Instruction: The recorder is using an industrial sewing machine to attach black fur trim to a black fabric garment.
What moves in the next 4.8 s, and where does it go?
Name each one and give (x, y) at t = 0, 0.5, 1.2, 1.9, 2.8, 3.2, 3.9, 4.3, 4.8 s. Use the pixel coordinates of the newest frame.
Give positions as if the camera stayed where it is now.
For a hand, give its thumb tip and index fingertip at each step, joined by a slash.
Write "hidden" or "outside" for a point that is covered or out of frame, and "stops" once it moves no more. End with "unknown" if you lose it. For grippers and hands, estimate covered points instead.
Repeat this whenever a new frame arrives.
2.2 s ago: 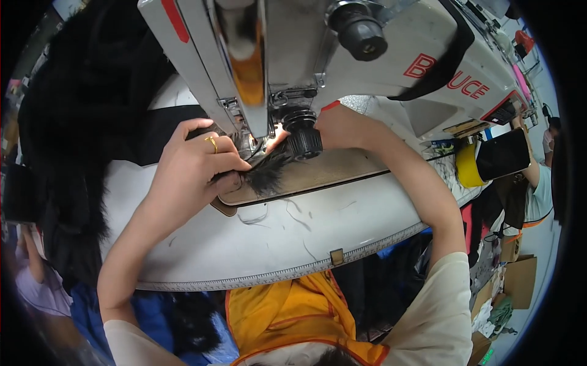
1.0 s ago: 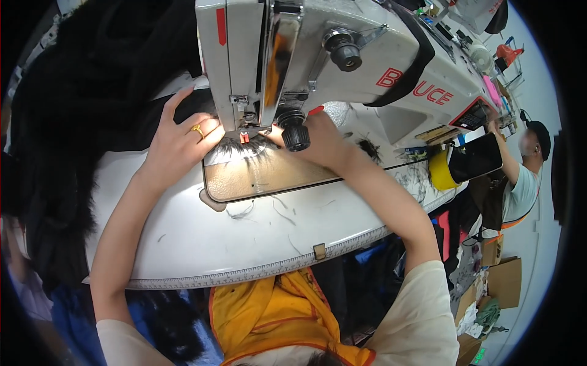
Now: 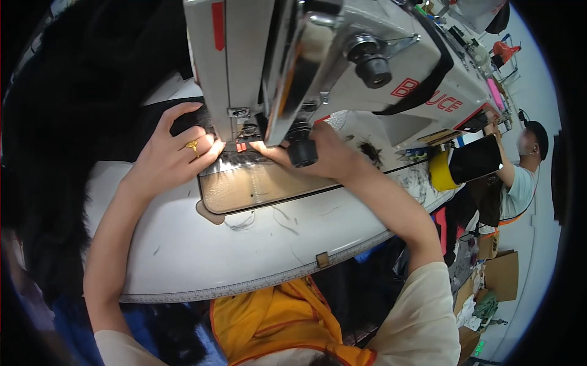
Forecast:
black garment: (87, 101) (78, 109) (79, 108) (85, 107) (80, 91) (87, 97) (81, 100) (84, 96) (84, 90)
black fur trim: (237, 154) (234, 152) (237, 154) (239, 155) (235, 155) (235, 156) (234, 149) (246, 164) (230, 151)
left hand: (202, 148)/(214, 146) (203, 142)/(213, 138) (215, 152)/(223, 146) (214, 154)/(228, 144) (203, 147)/(215, 142) (203, 151)/(226, 140) (204, 140)/(224, 134) (220, 182)/(226, 168) (195, 142)/(207, 139)
right hand: (282, 153)/(279, 146) (275, 147)/(249, 140) (273, 153)/(268, 148) (270, 154)/(265, 143) (282, 149)/(287, 146) (269, 151)/(255, 145) (281, 143)/(285, 140) (268, 164)/(263, 148) (282, 151)/(284, 151)

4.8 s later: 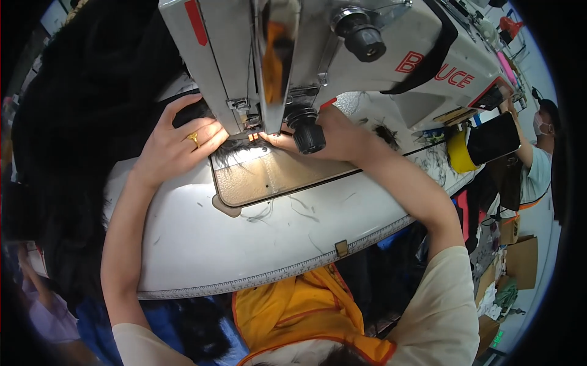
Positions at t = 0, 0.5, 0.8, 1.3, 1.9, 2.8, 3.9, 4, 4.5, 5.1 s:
black garment: (92, 101) (89, 100) (94, 97) (89, 113) (97, 112) (103, 109) (80, 162) (79, 157) (83, 141) (80, 135)
black fur trim: (243, 145) (239, 148) (245, 144) (256, 162) (256, 159) (253, 148) (143, 190) (136, 194) (146, 185) (152, 183)
left hand: (208, 138)/(219, 134) (209, 142)/(219, 140) (225, 144)/(227, 133) (239, 172)/(241, 156) (243, 156)/(241, 148) (234, 148)/(242, 139) (152, 218)/(145, 212) (148, 220)/(139, 215) (149, 211)/(138, 206) (213, 134)/(210, 99)
right hand: (297, 141)/(298, 140) (282, 145)/(291, 140) (289, 145)/(299, 141) (271, 154)/(268, 146) (282, 150)/(272, 147) (294, 150)/(288, 146) (305, 136)/(291, 132) (308, 128)/(296, 121) (349, 70)/(349, 56) (312, 82)/(308, 69)

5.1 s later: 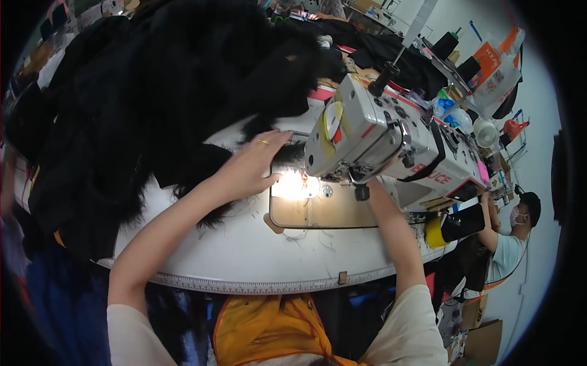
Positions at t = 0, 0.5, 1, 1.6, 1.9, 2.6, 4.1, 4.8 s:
black garment: (147, 114) (147, 114) (147, 114) (147, 114) (147, 114) (147, 114) (148, 118) (138, 128)
black fur trim: (289, 156) (308, 205) (303, 206) (297, 197) (299, 198) (299, 182) (271, 240) (276, 214)
left hand: (278, 168)/(290, 143) (290, 219)/(305, 206) (281, 200)/(289, 193) (288, 200)/(292, 188) (284, 201)/(289, 193) (290, 177)/(291, 168) (255, 240)/(263, 227) (276, 194)/(282, 189)
right hand: (341, 157)/(341, 145) (332, 204)/(325, 193) (323, 219)/(313, 211) (306, 203)/(309, 191) (306, 201)/(310, 192) (306, 184)/(321, 183) (301, 261)/(296, 247) (317, 249)/(306, 241)

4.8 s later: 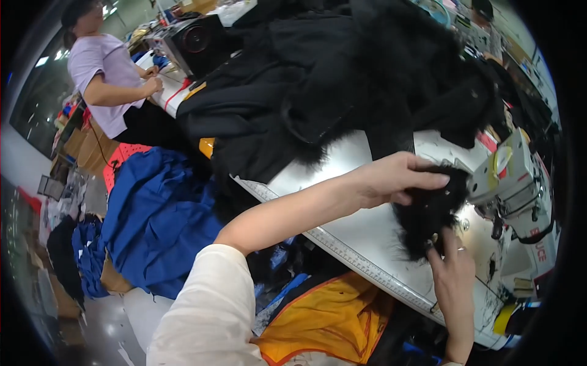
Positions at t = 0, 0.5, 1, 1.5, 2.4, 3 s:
black garment: (344, 91) (342, 86) (354, 75) (368, 51) (365, 71) (375, 69)
black fur trim: (429, 212) (443, 222) (427, 215) (431, 210) (437, 203) (443, 202)
left hand: (445, 191)/(446, 192) (428, 227)/(431, 219) (409, 225)/(413, 214) (400, 152)/(410, 146) (424, 195)/(436, 199) (429, 207)/(444, 206)
right hand: (438, 261)/(434, 250) (438, 246)/(444, 241) (426, 251)/(431, 232) (452, 212)/(453, 207) (438, 214)/(443, 209) (446, 232)/(446, 213)

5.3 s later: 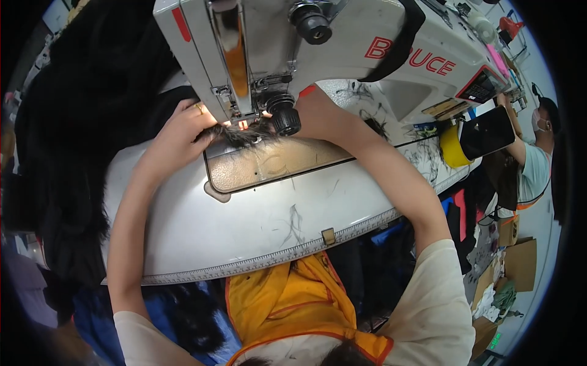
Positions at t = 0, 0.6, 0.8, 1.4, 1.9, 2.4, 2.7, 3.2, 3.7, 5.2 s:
black garment: (92, 96) (94, 96) (95, 93) (92, 93) (94, 96) (96, 98) (96, 101) (95, 100) (91, 98) (84, 131)
black fur trim: (240, 135) (255, 151) (247, 148) (246, 157) (245, 155) (245, 146) (244, 145) (252, 155) (248, 155) (260, 135)
left hand: (215, 136)/(221, 129) (220, 155)/(229, 140) (219, 152)/(224, 138) (215, 153)/(234, 137) (218, 154)/(238, 143) (218, 145)/(240, 135) (219, 143)/(238, 134) (231, 160)/(241, 138) (232, 160)/(236, 146) (242, 145)/(247, 142)
right hand: (273, 129)/(283, 115) (283, 148)/(277, 128) (295, 137)/(286, 120) (284, 139)/(270, 136) (285, 144)/(262, 139) (292, 132)/(290, 129) (289, 128)/(284, 125) (279, 153)/(266, 136) (278, 157)/(265, 137) (311, 135)/(283, 133)

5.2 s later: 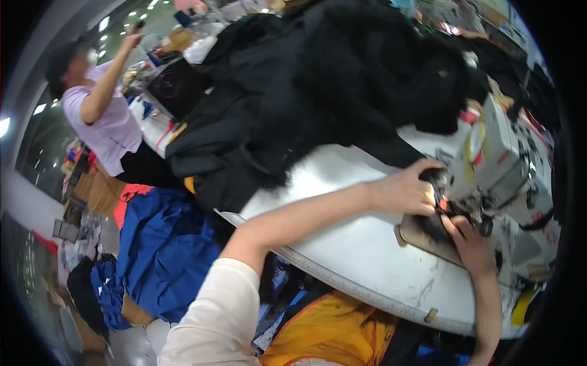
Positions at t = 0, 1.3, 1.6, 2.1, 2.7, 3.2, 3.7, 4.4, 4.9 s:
black garment: (307, 101) (354, 98) (355, 101) (361, 101) (365, 103) (361, 93) (350, 97) (359, 98) (359, 92)
black fur trim: (435, 210) (420, 211) (422, 208) (428, 233) (420, 227) (420, 217) (422, 206) (425, 219) (423, 215)
left hand: (422, 210)/(426, 210) (404, 192)/(423, 200) (406, 189)/(423, 200) (415, 241)/(427, 224) (417, 236)/(418, 223) (412, 193)/(415, 198) (407, 179)/(413, 183) (411, 202)/(417, 202) (400, 192)/(423, 198)
right hand: (460, 233)/(448, 220) (448, 229)/(449, 223) (451, 216)/(444, 201) (436, 242)/(437, 222) (437, 237)/(435, 219) (442, 226)/(443, 218) (440, 214)/(443, 206) (445, 223)/(440, 220) (441, 218)/(449, 220)

